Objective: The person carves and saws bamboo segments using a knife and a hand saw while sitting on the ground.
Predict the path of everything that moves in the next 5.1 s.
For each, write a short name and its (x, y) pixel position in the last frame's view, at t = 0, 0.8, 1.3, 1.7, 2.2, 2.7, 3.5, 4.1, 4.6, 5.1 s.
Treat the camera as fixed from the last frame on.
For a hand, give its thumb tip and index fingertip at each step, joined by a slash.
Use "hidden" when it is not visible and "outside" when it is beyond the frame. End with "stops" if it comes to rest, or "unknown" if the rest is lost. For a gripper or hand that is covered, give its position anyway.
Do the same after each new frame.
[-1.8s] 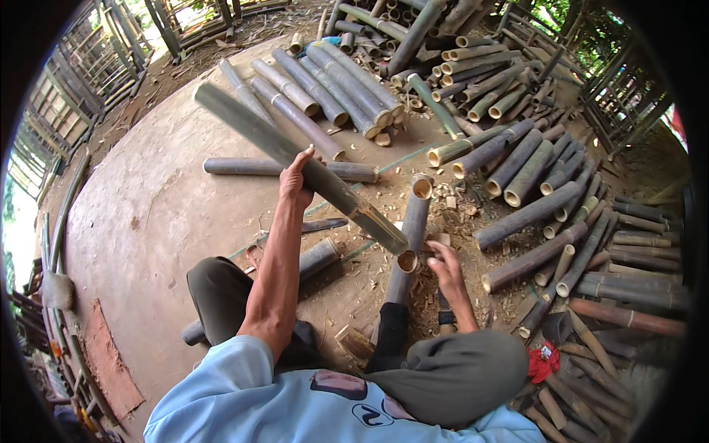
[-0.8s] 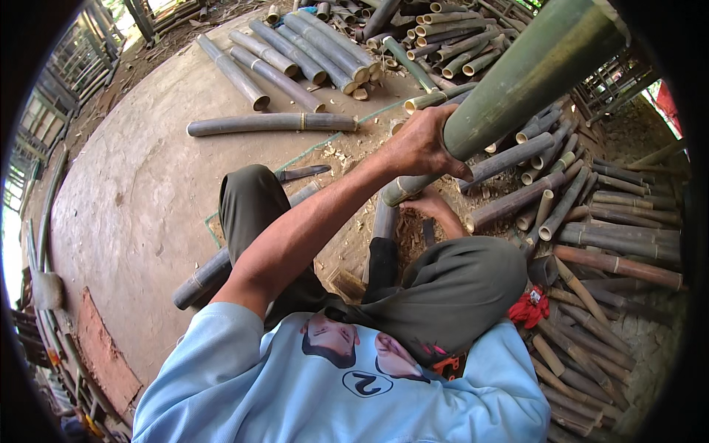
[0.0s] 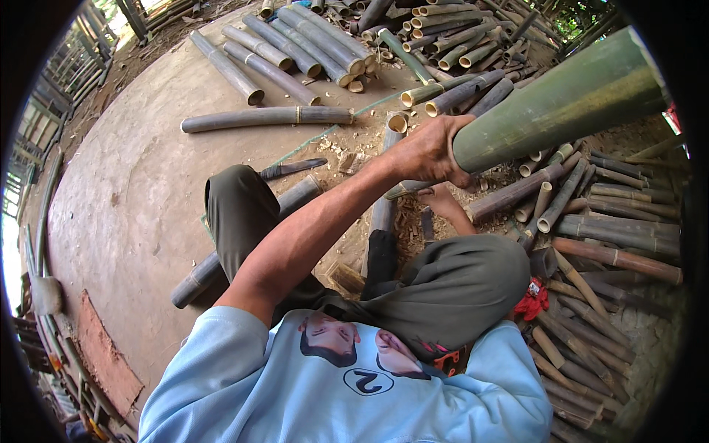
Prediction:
long green bamboo pole: (504, 133) (298, 136) (284, 145) stops
curved carving knife with wooden handle: (428, 227) (435, 226) (399, 175) (395, 177) (391, 180) (387, 182) (376, 203) (378, 186) (404, 212) (374, 177)
left hand: (471, 188)/(484, 138) (289, 143)/(296, 127) (420, 236)/(453, 214) (432, 210)/(451, 180) (413, 178)/(399, 139) (426, 231)/(444, 181) (396, 227)/(425, 208) (346, 214)/(343, 209) (405, 260)/(384, 255) (345, 207)/(336, 204)
right hand: (416, 198)/(416, 187) (427, 257)/(434, 248) (420, 227)/(422, 221) (429, 204)/(435, 201) (409, 176)/(411, 174) (424, 233)/(418, 222) (391, 229)/(389, 225) (385, 211)/(369, 213) (395, 215)/(391, 230) (374, 192)/(365, 198)

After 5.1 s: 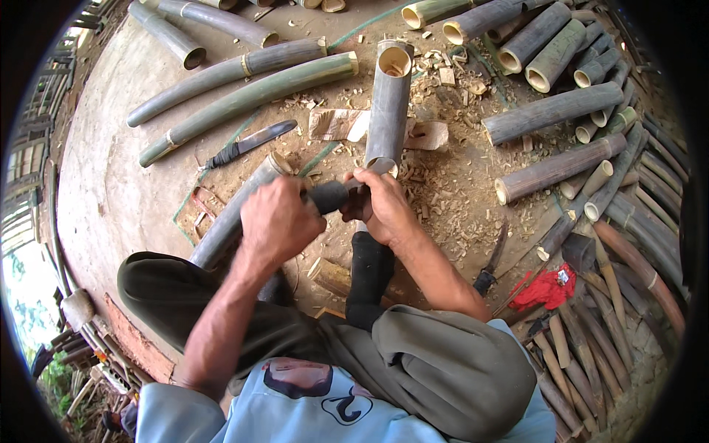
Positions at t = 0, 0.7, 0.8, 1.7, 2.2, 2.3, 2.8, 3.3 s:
curved carving knife with wooden handle: (329, 197) (314, 173) (321, 200) (390, 165) (452, 215) (462, 224) (389, 247) (441, 204)
left hand: (310, 210)/(298, 204) (291, 196)/(283, 191) (308, 223)/(296, 224) (443, 185)/(475, 131) (438, 199)/(445, 141) (441, 222)/(457, 166) (392, 194)/(424, 148) (238, 106)/(239, 80)
right hand: (358, 171)/(346, 180) (351, 165)/(334, 179) (354, 177)/(345, 196) (433, 171)/(429, 144) (415, 178)/(417, 169) (418, 198)/(420, 190) (392, 199)/(385, 214) (441, 212)/(455, 201)

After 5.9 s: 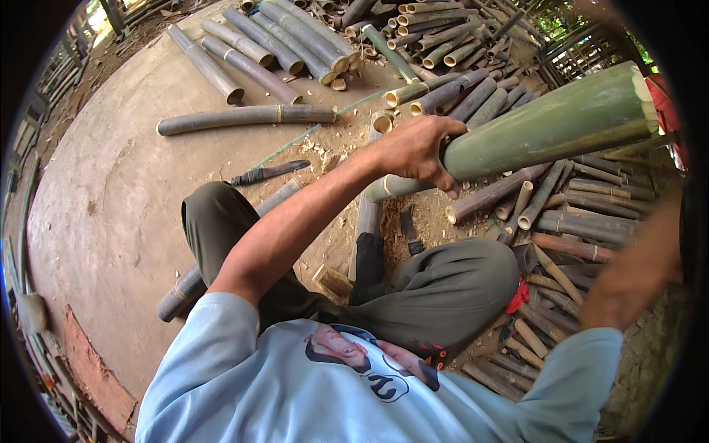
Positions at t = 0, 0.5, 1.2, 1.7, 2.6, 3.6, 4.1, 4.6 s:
long green bamboo pole: (498, 144) (489, 153) (455, 187) (439, 191) (459, 198) (291, 109) (262, 138) (262, 138)
curved carving knife with wooden handle: (413, 241) (413, 241) (432, 236) (424, 172) (429, 254) (428, 253) (368, 248) (340, 193)
left hand: (448, 195)/(465, 146) (478, 185)/(470, 136) (486, 186)/(488, 160) (471, 193)/(476, 164) (480, 211)/(482, 178) (272, 123)/(280, 103) (313, 179)/(302, 166) (322, 192)/(319, 187)

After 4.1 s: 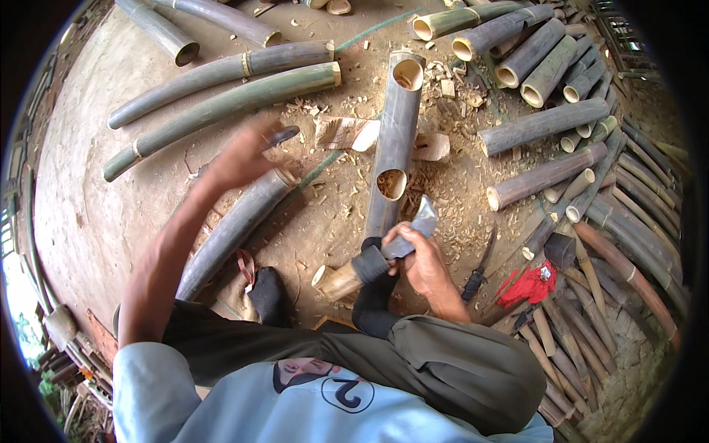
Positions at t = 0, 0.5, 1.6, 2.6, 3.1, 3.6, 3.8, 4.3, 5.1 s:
curved carving knife with wooden handle: (374, 260) (339, 181) (383, 226) (407, 200) (407, 269) (448, 218) (444, 232) stops
left hand: (295, 167)/(281, 140) (306, 194)/(303, 183) (354, 259)/(344, 244) (453, 214)/(465, 153) (410, 255)/(457, 213) (254, 153)/(251, 144) (282, 161)/(279, 149) (91, 174)/(95, 144) (448, 254)/(444, 242)
right hand: (409, 227)/(395, 235) (371, 183)/(356, 187) (383, 207)/(363, 208) (444, 205)/(436, 192) (387, 247)/(401, 202) (439, 228)/(453, 216) (446, 243)/(461, 229) (433, 299)/(434, 297) (453, 299)/(451, 289)

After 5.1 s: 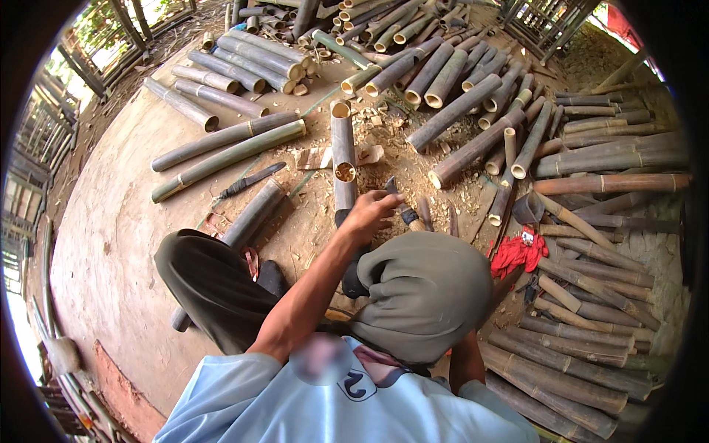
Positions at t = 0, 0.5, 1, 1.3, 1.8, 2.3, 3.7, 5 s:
metal chisel: hidden (329, 159) (315, 167) (329, 169) (354, 185) (338, 174) (352, 184) hidden
worn wooden mallet club: hidden hidden hidden (427, 170) (308, 145) (313, 136) (308, 134) (323, 146)
left hand: (393, 194)/(393, 196) (290, 124)/(303, 127) (282, 137)/(291, 141) (300, 135)/(310, 142) (320, 138)/(321, 139) (336, 145)/(338, 145) (346, 156)/(350, 157) (375, 153)/(370, 148)
right hand: (450, 289)/(448, 287) (457, 294)/(468, 285) (468, 287)/(481, 264) (444, 206)/(445, 175) (351, 141)/(309, 116) (365, 142)/(316, 109) (367, 145)/(319, 107) (378, 159)/(336, 118)

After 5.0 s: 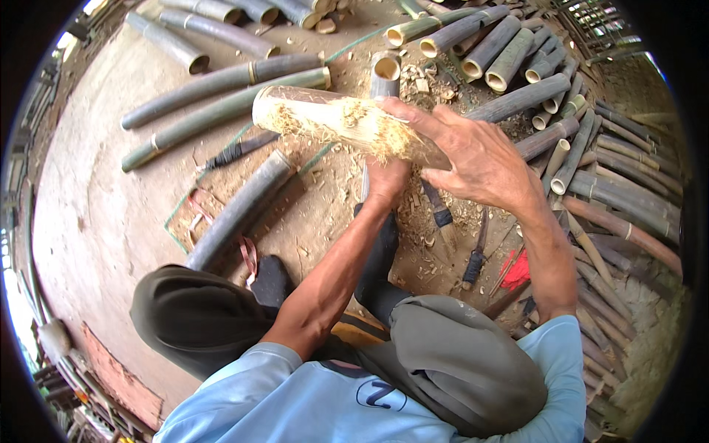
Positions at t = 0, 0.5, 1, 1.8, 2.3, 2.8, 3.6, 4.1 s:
thick gray bamboo segment: (238, 210) (238, 210) (238, 210) (238, 210) (238, 210) (238, 210) (209, 203) (198, 162)
metal chisel: hidden (395, 178) (400, 166) (425, 128) (387, 122) (464, 242) (482, 204) (482, 204)
worn wooden mallet club: (357, 127) (544, 230) (587, 220) (541, 165) (495, 160) (425, 203) (406, 250) (406, 250)
left hand: (420, 140)/(409, 127) (438, 198)/(426, 189) (432, 182)/(430, 171) (450, 149)/(437, 148) (401, 115)/(405, 123) (455, 229)/(492, 214) (218, 225)/(201, 193) (218, 160)/(208, 123)
right hand: (440, 172)/(394, 97) (488, 253)/(514, 227) (477, 237)/(517, 206) (478, 193)/(514, 157) (441, 203)/(481, 153) (460, 229)/(448, 216) (422, 266)/(435, 246) (404, 293)/(421, 273)

